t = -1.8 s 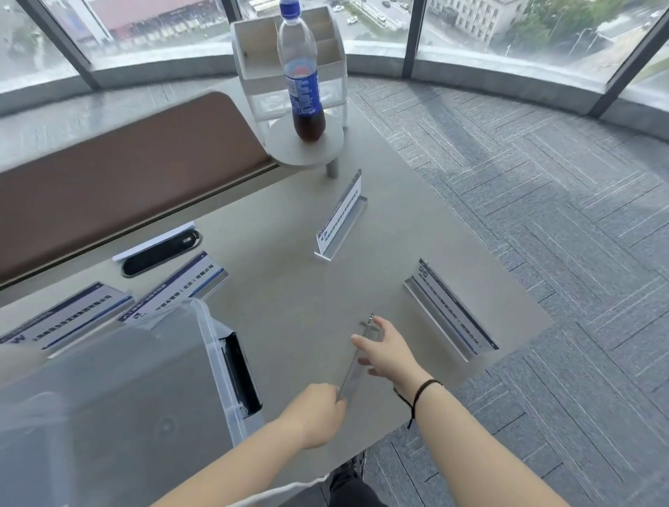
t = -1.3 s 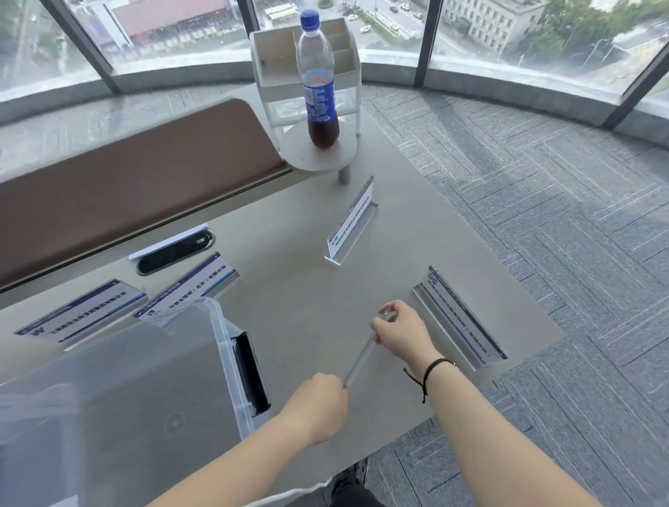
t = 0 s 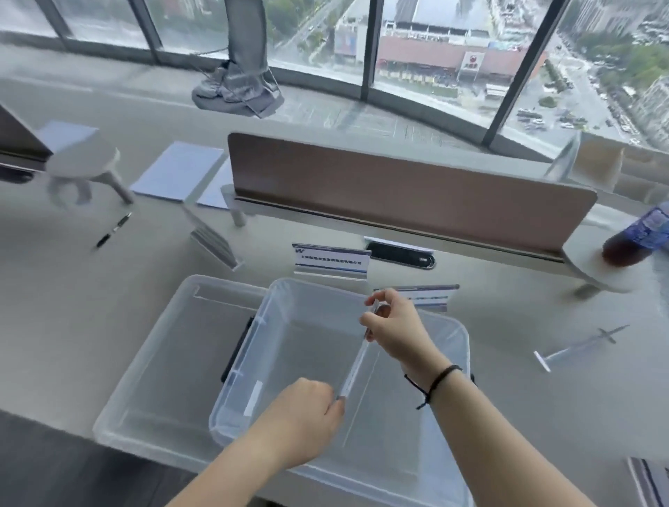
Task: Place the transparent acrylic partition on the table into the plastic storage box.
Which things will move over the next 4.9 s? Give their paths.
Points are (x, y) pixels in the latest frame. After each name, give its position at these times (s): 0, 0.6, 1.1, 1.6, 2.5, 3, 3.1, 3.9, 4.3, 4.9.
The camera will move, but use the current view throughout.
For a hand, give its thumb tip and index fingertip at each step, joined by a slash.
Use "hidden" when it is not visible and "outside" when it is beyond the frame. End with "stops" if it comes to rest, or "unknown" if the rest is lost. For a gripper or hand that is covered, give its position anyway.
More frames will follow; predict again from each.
acrylic name card stand: (358, 364) (328, 376) (325, 383) (304, 373) (276, 359) stops
acrylic name card stand: (650, 483) (650, 483) (650, 483) (650, 483) (650, 483) (650, 483) (650, 483) (650, 483) outside outside
left hand: (345, 390)/(318, 419) (313, 415)/(307, 431) (284, 341)/(290, 325) (263, 325)/(265, 311) (252, 318)/(266, 322) (259, 317)/(251, 298) (278, 318)/(270, 293) (604, 412)/(596, 389) outside outside
right hand: (366, 319)/(364, 307) (337, 346)/(338, 327) (320, 382)/(334, 362) (295, 370)/(315, 352) (263, 358)/(286, 342) (295, 366)/(309, 358) (314, 365)/(323, 360) (653, 458)/(643, 445) outside outside

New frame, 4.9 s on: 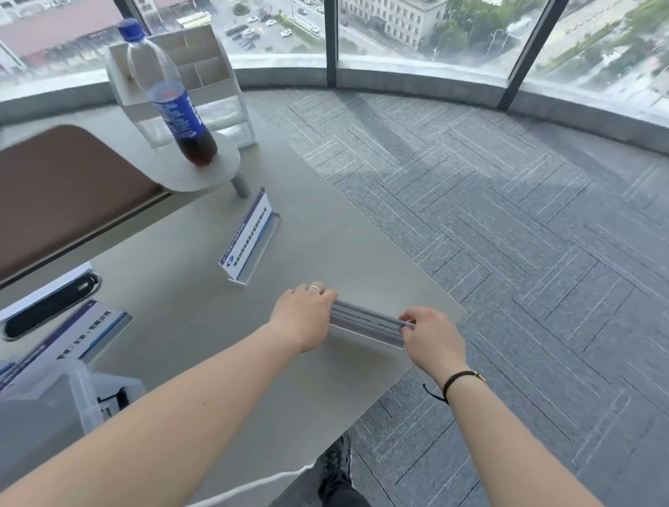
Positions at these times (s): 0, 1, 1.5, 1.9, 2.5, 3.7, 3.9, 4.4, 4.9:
acrylic name card stand: (368, 323) (264, 335) outside outside outside outside outside outside outside
left hand: (319, 311)/(330, 297) (228, 333)/(233, 340) outside outside outside outside outside outside outside
right hand: (408, 324)/(399, 323) (340, 295)/(335, 289) (130, 306)/(118, 297) outside (32, 467)/(26, 477) outside/(6, 497) outside outside outside

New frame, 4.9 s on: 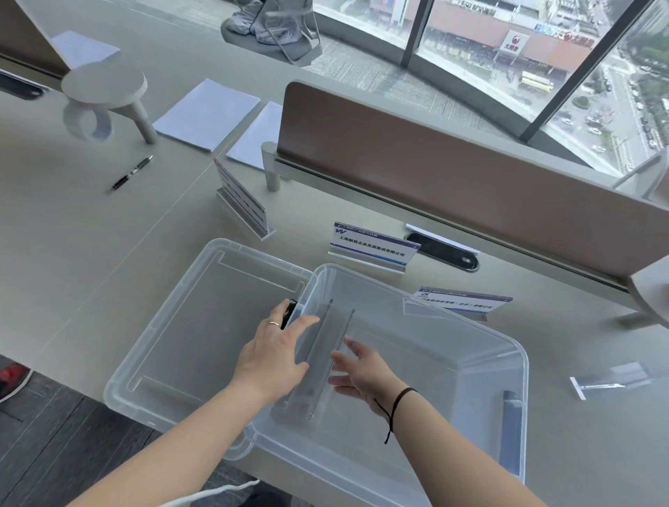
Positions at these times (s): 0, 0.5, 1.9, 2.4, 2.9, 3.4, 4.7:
acrylic name card stand: (460, 303) (460, 303) (462, 302) (461, 303) (482, 312) (558, 289) (394, 410)
left hand: (309, 359)/(317, 313) (308, 357)/(316, 316) (441, 292)/(433, 281) (425, 289)/(426, 298) (441, 285)/(449, 291) (512, 258)/(516, 257) (351, 430)/(354, 439)
right hand: (330, 354)/(344, 338) (331, 353)/(342, 341) (521, 308)/(518, 293) (504, 301)/(501, 299) (531, 315)/(529, 318) (638, 293)/(646, 295) (427, 371)/(431, 360)

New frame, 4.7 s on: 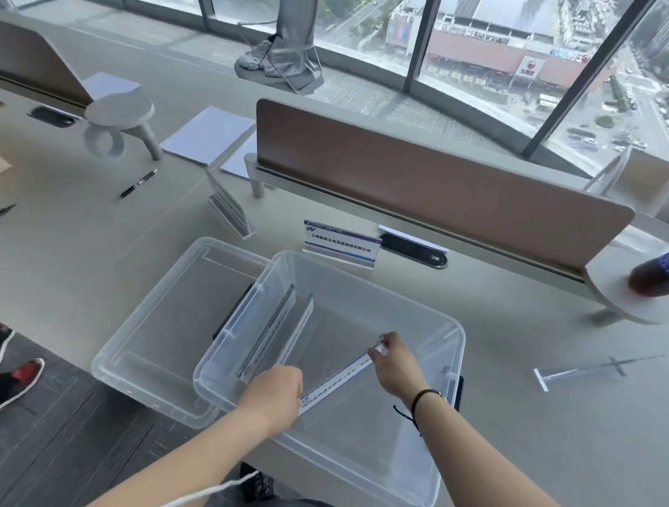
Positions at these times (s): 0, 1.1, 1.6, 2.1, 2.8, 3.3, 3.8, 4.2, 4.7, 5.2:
acrylic name card stand: (338, 381) (339, 375) (326, 363) (314, 355) (312, 354) (318, 334) stops
acrylic name card stand: (591, 371) (591, 371) (591, 371) (591, 371) (591, 371) (591, 371) (591, 371) (591, 371) (583, 369) (563, 372)
left hand: (293, 394)/(294, 400) (266, 339)/(259, 309) (261, 337)/(260, 318) (259, 337)/(257, 322) (258, 339)/(258, 322) (267, 343)/(270, 326) (362, 341)/(367, 327) (524, 360)/(526, 351) (610, 372)/(588, 354) (579, 357)/(571, 362)
right hand: (372, 347)/(380, 339) (336, 374)/(355, 352) (322, 362)/(332, 340) (309, 353)/(321, 332) (305, 352)/(316, 337) (310, 362)/(316, 359) (375, 346)/(370, 344) (579, 363)/(567, 361) outside (655, 375)/(654, 370)

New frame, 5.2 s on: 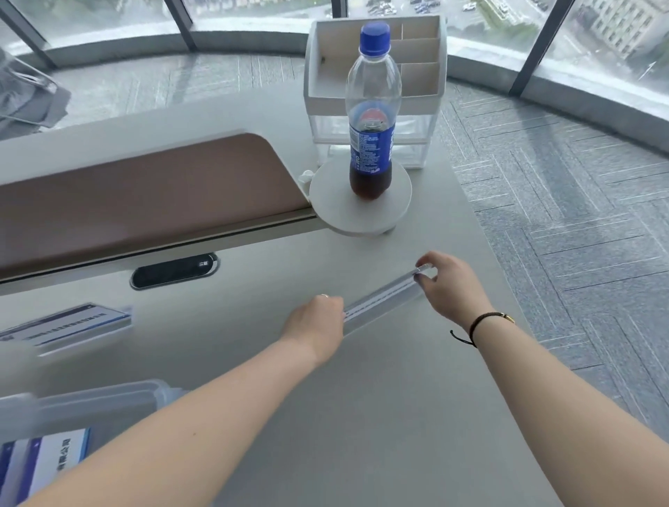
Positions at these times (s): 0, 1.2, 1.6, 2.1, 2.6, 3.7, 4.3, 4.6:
acrylic name card stand: (380, 299) (286, 314) (65, 460) (106, 488) (136, 482) (108, 484) (91, 494) outside
left hand: (336, 309)/(334, 319) (188, 345)/(184, 354) outside outside outside outside outside outside
right hand: (417, 276)/(417, 269) (307, 314)/(346, 310) outside/(47, 456) (49, 492)/(66, 472) (107, 471)/(104, 460) outside/(71, 470) outside/(64, 476) outside/(58, 490)

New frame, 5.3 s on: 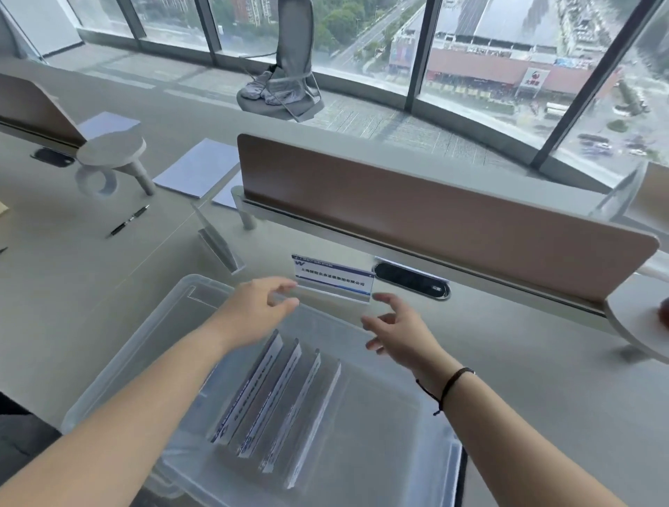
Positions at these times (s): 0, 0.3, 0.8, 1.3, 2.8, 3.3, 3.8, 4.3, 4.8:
acrylic name card stand: (332, 279) (332, 279) (328, 281) (327, 266) (369, 450) (367, 455) (355, 438) (340, 430) (339, 434)
left hand: (297, 299)/(299, 284) (289, 255)/(288, 239) (293, 257)/(293, 257) (285, 240)/(283, 242) outside (322, 448)/(324, 440) (313, 435)/(323, 392) (313, 433)/(324, 389) (315, 444)/(323, 392)
right hand: (364, 315)/(371, 299) (366, 284)/(386, 268) (361, 284)/(362, 283) (366, 264)/(366, 264) (409, 396)/(402, 395) (385, 436)/(395, 388) (357, 430)/(373, 397) (339, 422)/(356, 389) (341, 426)/(354, 400)

